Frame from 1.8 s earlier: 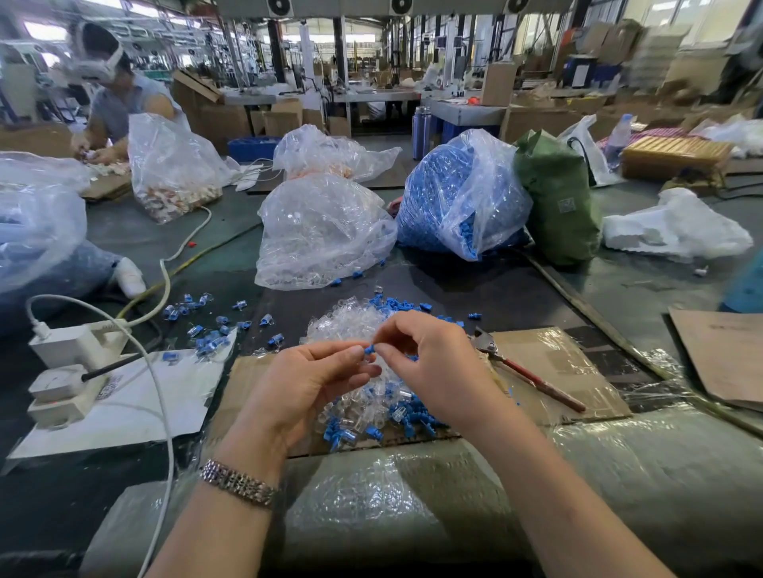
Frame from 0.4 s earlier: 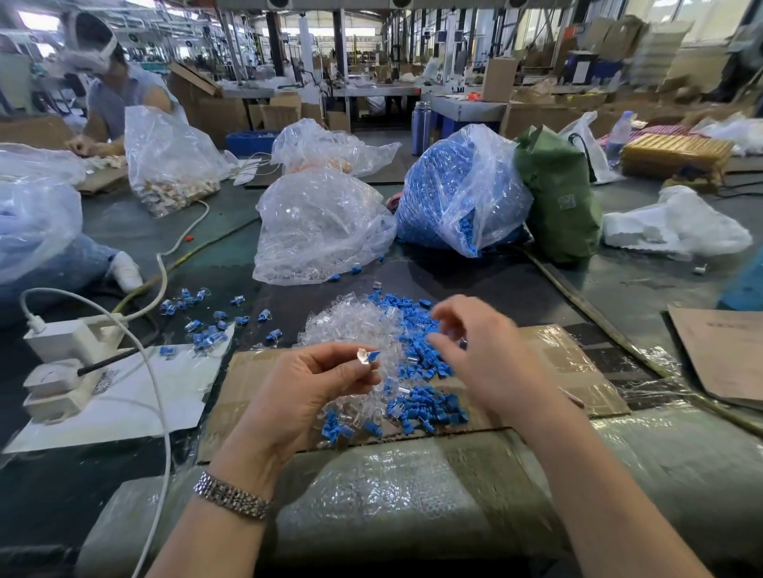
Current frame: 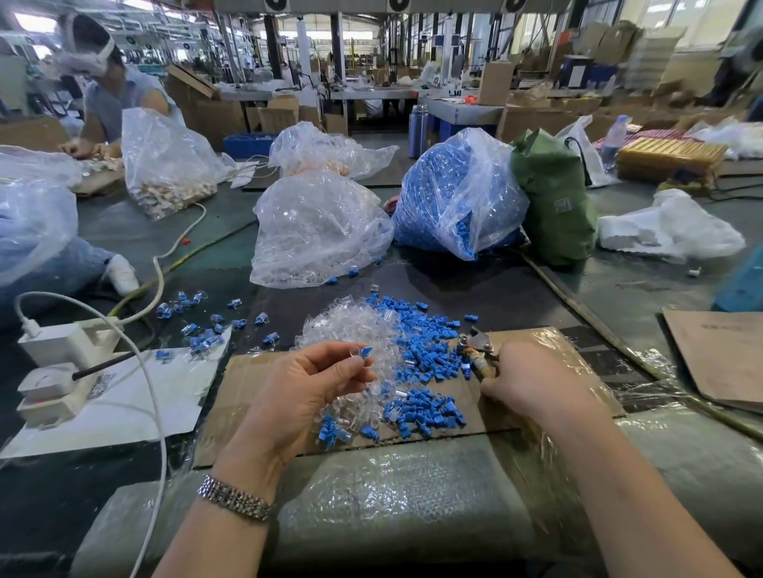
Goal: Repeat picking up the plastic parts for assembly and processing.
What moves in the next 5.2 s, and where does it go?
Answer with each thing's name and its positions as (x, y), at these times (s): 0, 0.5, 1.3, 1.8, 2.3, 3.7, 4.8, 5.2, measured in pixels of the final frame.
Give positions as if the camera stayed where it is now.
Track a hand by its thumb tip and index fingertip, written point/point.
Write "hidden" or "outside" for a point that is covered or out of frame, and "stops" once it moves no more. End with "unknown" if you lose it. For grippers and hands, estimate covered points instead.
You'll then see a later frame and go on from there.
red-handled pliers: (483, 364) (419, 365) (394, 381) (481, 343) (486, 346) (497, 357) stops
small blue and clear plastic part: (364, 353) (350, 325) (354, 341) hidden hidden hidden hidden hidden
left hand: (358, 363)/(365, 350) (345, 340)/(351, 325) (351, 350)/(357, 334) (289, 349)/(291, 335) (339, 387)/(339, 378) (360, 403)/(358, 400) (357, 376)/(365, 357) (358, 372)/(362, 353)
right hand: (483, 381)/(507, 387) (405, 372)/(415, 390) (364, 369)/(382, 403) (470, 346)/(498, 352) (469, 359)/(507, 358) (467, 388)/(461, 391) (368, 350)/(362, 350) (372, 353)/(368, 354)

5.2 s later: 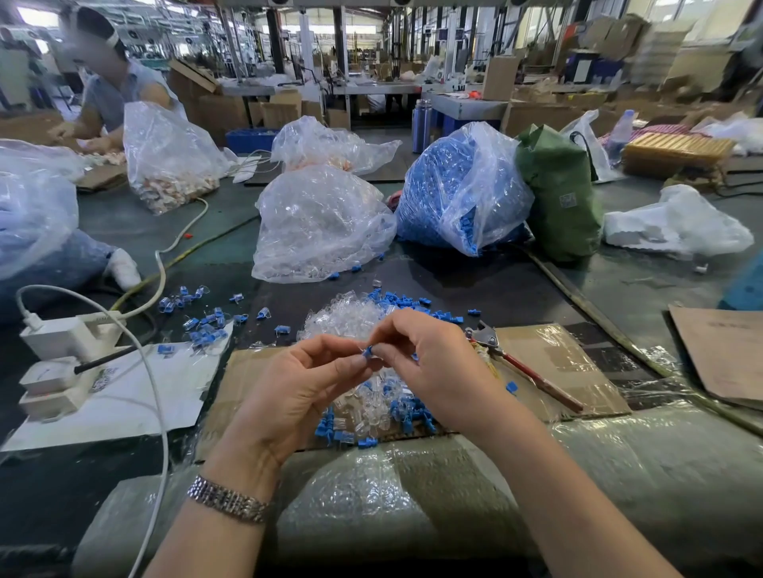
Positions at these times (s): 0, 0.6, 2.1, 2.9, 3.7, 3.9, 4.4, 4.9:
red-handled pliers: (513, 362) (513, 362) (388, 369) (461, 339) (474, 347) (515, 360) stops
small blue and clear plastic part: (367, 353) (367, 358) (352, 330) (265, 314) hidden hidden hidden hidden
small blue and clear plastic part: hidden hidden hidden hidden hidden hidden (362, 359) (378, 354)
left hand: (361, 368)/(364, 348) (366, 370)/(371, 353) (352, 341)/(355, 324) (271, 326)/(260, 304) (338, 388)/(344, 382) (338, 381)/(337, 377) (363, 375)/(356, 360) (389, 372)/(378, 353)
right hand: (375, 348)/(371, 349) (373, 349)/(369, 351) (378, 381)/(389, 400) (450, 358)/(470, 367) (461, 358)/(472, 338) (446, 400)/(441, 397) (398, 348)/(397, 347) (384, 348)/(375, 348)

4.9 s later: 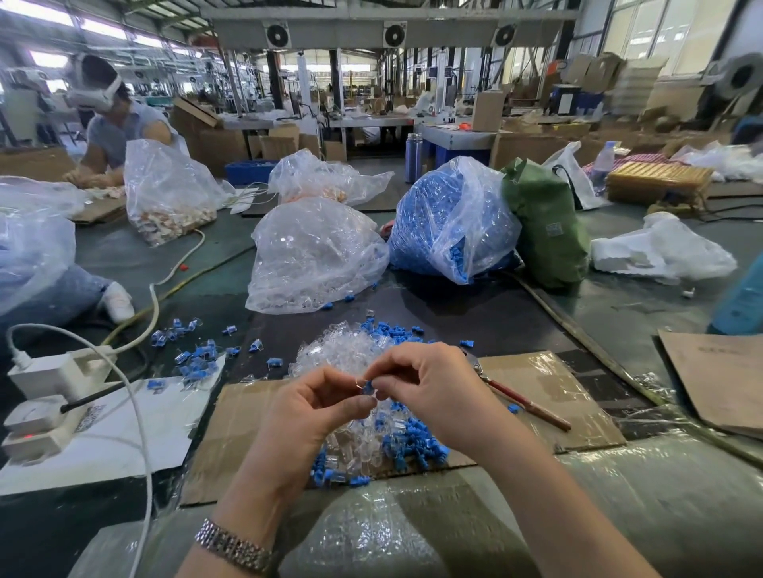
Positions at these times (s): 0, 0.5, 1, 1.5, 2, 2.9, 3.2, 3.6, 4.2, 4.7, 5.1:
red-handled pliers: (505, 391) (505, 391) (475, 377) (474, 345) (377, 399) (374, 403) (457, 372) (468, 378) (535, 423) stops
small blue and clear plastic part: (367, 387) (370, 391) (361, 382) (346, 368) (342, 360) (340, 365) hidden hidden hidden hidden hidden
small blue and clear plastic part: hidden hidden hidden hidden hidden hidden hidden hidden hidden (393, 367) (354, 380)
left hand: (378, 406)/(367, 386) (369, 401)/(373, 382) (355, 397)/(360, 379) (343, 385)/(347, 369) (341, 379)/(341, 360) (342, 377)/(343, 368) (249, 366)/(245, 338) (329, 392)/(330, 387) (327, 382)/(329, 373) (343, 398)/(351, 383) (353, 394)/(360, 379)
right hand: (374, 381)/(364, 381) (372, 380)/(368, 384) (465, 380)/(503, 368) (472, 362)/(483, 377) (366, 411)/(378, 429) (351, 396)/(381, 432) (452, 381)/(474, 386) (458, 390)/(493, 377) (426, 405)/(436, 406) (400, 372)/(399, 372) (361, 376)/(360, 380)

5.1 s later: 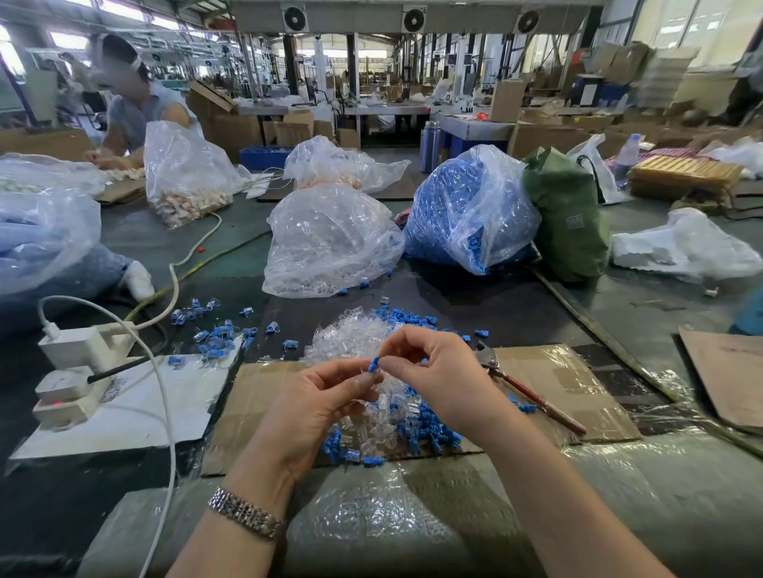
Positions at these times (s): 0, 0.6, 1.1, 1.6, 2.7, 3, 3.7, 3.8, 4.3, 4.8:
red-handled pliers: (517, 386) (476, 365) (489, 359) (400, 383) (490, 363) (491, 370) (529, 388) stops
small blue and clear plastic part: (373, 365) (375, 369) (367, 357) (360, 343) hidden hidden hidden hidden hidden hidden
small blue and clear plastic part: hidden hidden hidden hidden hidden hidden (395, 367) (398, 368) (413, 373) (416, 373)
left hand: (373, 377)/(378, 364) (369, 382)/(374, 365) (362, 372)/(368, 357) (360, 358)/(363, 342) (283, 344)/(270, 323) (348, 399)/(348, 400) (389, 376)/(387, 370) (388, 378)/(394, 373) (364, 384)/(369, 380) (363, 377)/(364, 370)
right hand: (381, 360)/(380, 365) (458, 375)/(488, 353) (488, 374)/(501, 380) (392, 398)/(396, 413) (487, 375)/(512, 376) (485, 383)/(512, 381) (396, 370)/(398, 364) (394, 372)/(393, 372) (418, 367)/(416, 372) (422, 365)/(419, 370)

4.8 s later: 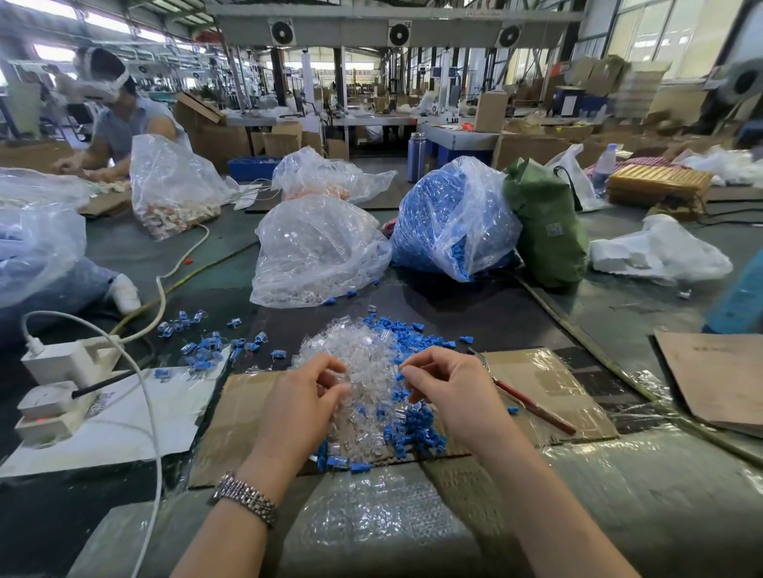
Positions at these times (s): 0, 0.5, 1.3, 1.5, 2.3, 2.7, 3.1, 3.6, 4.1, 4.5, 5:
red-handled pliers: (510, 391) (510, 391) (510, 391) (510, 391) (510, 391) (510, 391) (476, 381) (414, 370) (365, 387) (369, 382) (471, 372)
small blue and clear plastic part: (399, 377) (385, 378) (374, 380) (368, 373) (368, 370) (360, 371) (356, 363) (348, 350) (343, 356) (333, 349) hidden
left hand: (349, 382)/(350, 376) (335, 369)/(338, 361) (354, 384)/(361, 380) (357, 380)/(361, 378) (368, 383)/(372, 367) (359, 385)/(363, 366) (350, 382)/(355, 366) (341, 365)/(347, 351) (341, 370)/(345, 355) (334, 364)/(336, 354) (323, 408)/(336, 407)
right hand: (405, 369)/(402, 374) (389, 370)/(387, 376) (379, 369)/(376, 373) (373, 363)/(371, 368) (374, 364)/(371, 368) (364, 368)/(363, 367) (468, 403)/(501, 389) (416, 393)/(419, 406) (359, 399)/(371, 419) (356, 392)/(379, 419) (466, 386)/(492, 391)

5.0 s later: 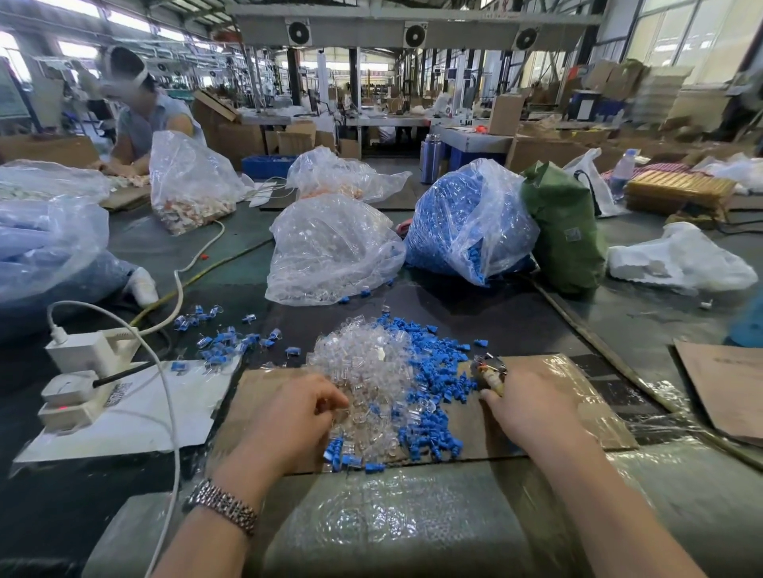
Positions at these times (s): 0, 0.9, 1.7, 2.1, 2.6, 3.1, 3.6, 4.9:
red-handled pliers: (491, 377) (537, 412) (537, 412) (487, 384) (478, 357) (394, 392) (397, 398) (489, 377)
small blue and clear plastic part: hidden hidden (380, 384) (377, 381) (365, 362) (361, 353) (364, 362) hidden
left hand: (339, 408)/(351, 407) (359, 402)/(365, 387) (379, 396)/(387, 383) (370, 392)/(377, 375) (359, 380)/(367, 367) (359, 364)/(361, 351) (363, 375)/(365, 362) (366, 419)/(362, 426)
right hand: (482, 390)/(508, 397) (449, 406)/(445, 407) (385, 375)/(378, 376) (477, 387)/(507, 379) (469, 374)/(485, 391) (381, 408)/(388, 426) (373, 399)/(390, 430) (474, 385)/(490, 368)

